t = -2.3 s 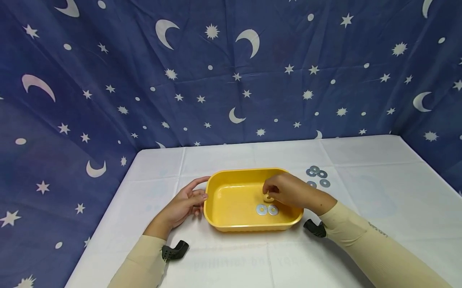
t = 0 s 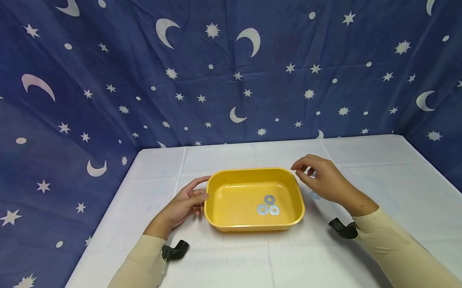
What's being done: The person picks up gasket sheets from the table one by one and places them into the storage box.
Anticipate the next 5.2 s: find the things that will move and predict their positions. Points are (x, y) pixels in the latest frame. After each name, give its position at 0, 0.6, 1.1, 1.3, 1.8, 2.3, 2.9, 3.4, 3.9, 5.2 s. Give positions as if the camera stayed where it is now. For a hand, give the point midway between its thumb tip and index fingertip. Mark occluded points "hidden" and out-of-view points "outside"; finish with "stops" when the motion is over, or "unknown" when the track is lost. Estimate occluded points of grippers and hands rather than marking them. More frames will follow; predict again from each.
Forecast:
right hand: (293, 172) (307, 178) (314, 185) (314, 188) (312, 195) stops

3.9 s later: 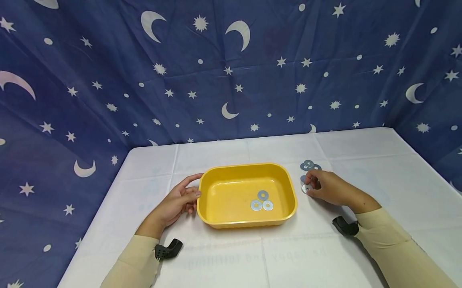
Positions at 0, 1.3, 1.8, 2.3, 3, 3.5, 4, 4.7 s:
silver metal washer: (307, 189) (306, 189) (305, 189) (302, 190) (297, 185) (293, 188) (281, 194) (262, 199)
right hand: (305, 189) (305, 187) (304, 187) (302, 188) (299, 185) (293, 188) (281, 193) (262, 199)

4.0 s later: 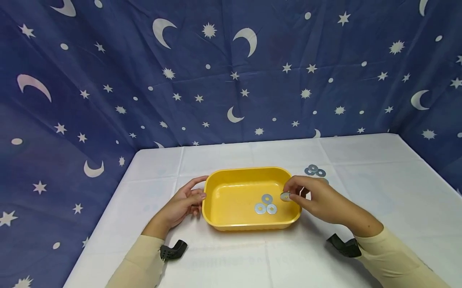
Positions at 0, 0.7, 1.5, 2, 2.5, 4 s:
silver metal washer: (286, 197) (267, 202) (255, 211) (254, 213) stops
right hand: (286, 196) (266, 201) (253, 210) (252, 211) (251, 212) (263, 191)

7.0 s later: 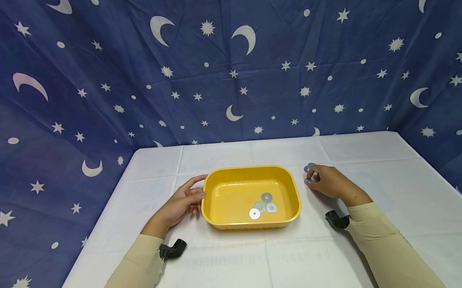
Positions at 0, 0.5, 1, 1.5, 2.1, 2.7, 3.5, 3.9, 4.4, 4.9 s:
silver metal washer: (308, 182) (309, 183) (309, 182) (308, 182) (305, 182) (302, 179) (295, 177) (287, 182) (275, 196) (269, 204)
right hand: (306, 183) (307, 184) (307, 184) (305, 181) (303, 180) (300, 177) (294, 175) (286, 181) (275, 194) (267, 204)

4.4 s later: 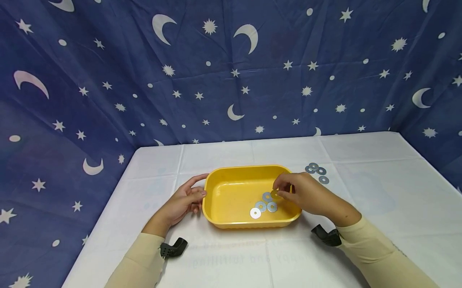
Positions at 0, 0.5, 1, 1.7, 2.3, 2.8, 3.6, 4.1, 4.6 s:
silver metal washer: (276, 195) (270, 204) (269, 210) (271, 213) stops
right hand: (276, 194) (268, 204) (268, 208) (271, 212) (271, 211) (273, 196) (295, 177) (306, 173) (320, 175)

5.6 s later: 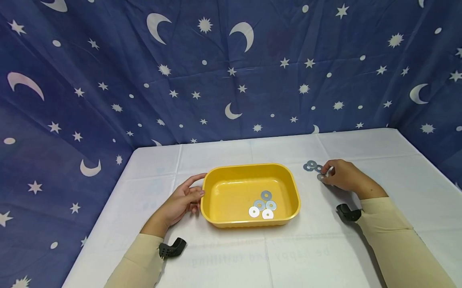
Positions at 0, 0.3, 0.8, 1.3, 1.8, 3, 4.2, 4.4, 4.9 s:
silver metal washer: (321, 177) (321, 179) (314, 179) (311, 181) (300, 177) (266, 199) (260, 197) stops
right hand: (321, 178) (321, 180) (314, 179) (309, 178) (300, 175) (264, 195) (258, 192) stops

